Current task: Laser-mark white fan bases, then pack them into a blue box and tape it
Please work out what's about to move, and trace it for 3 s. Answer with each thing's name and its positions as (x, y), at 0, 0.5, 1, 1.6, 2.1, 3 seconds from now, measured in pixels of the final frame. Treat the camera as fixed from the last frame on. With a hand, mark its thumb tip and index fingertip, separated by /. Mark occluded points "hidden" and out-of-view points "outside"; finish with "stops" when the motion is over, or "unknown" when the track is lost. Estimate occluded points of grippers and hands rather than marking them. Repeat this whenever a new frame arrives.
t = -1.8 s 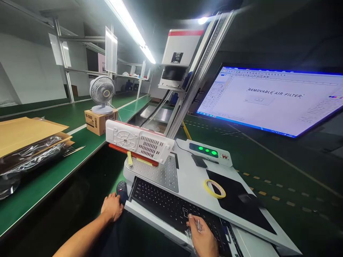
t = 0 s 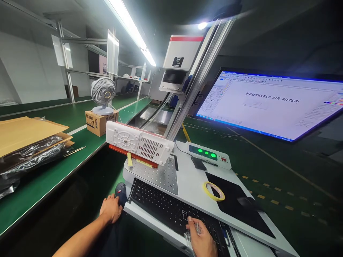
white plastic fan base: (139, 142) (139, 142) (139, 142) (141, 142) (141, 142) (137, 183)
clear plastic bag: (190, 238) (191, 239) (213, 218) (171, 194) (173, 196) outside
left hand: (120, 205)/(118, 203) (120, 205)/(119, 203) (108, 165)/(107, 164) (118, 132)/(113, 133) (118, 132)/(116, 133) (92, 164)/(89, 153)
right hand: (189, 216)/(188, 223) (189, 216)/(189, 223) (198, 182)/(199, 186) (160, 152)/(164, 155) (162, 153)/(165, 155) (189, 218)/(185, 221)

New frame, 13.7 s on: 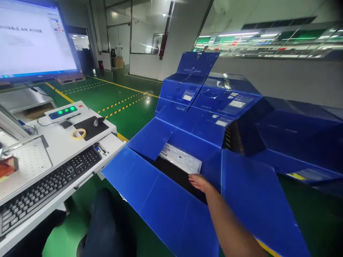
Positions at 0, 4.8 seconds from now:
right hand: (187, 173)/(189, 174) (90, 118)/(100, 123)

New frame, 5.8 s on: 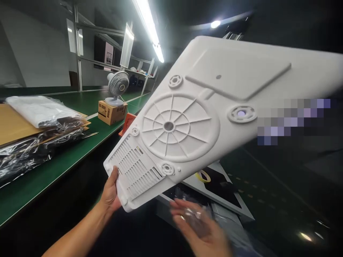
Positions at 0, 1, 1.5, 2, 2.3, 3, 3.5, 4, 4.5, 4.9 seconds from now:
white plastic fan base: (169, 132) (133, 184) (150, 159) (150, 136) (150, 135) stops
clear plastic bag: hidden (206, 208) (186, 183) (174, 169) (173, 167) (173, 173) (172, 176) (173, 172) stops
left hand: (117, 166)/(130, 161) (94, 178)/(86, 169) (112, 147)/(104, 139) (127, 125)/(122, 119) (128, 125)/(123, 119) (129, 125)/(123, 119) (130, 121)/(124, 115) stops

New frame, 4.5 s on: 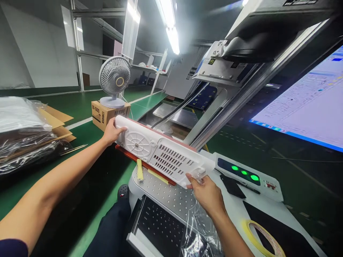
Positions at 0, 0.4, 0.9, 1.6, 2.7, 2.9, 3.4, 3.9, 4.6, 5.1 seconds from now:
clear plastic bag: (199, 231) (199, 230) (199, 231) (205, 243) (208, 253) (210, 253) (210, 250) (207, 248) (209, 254) (207, 256)
left hand: (126, 128)/(119, 118) (126, 128)/(120, 119) (125, 129)/(120, 118) (144, 125)/(141, 126) (144, 125)/(141, 126) (144, 125)/(141, 126) (145, 126)/(141, 125) (144, 125)/(141, 125) (145, 140)/(146, 125) (147, 139)/(145, 125)
right hand: (188, 173)/(190, 176) (188, 174)/(189, 175) (188, 171)/(189, 172) (197, 167)/(208, 163) (196, 168)/(202, 170) stops

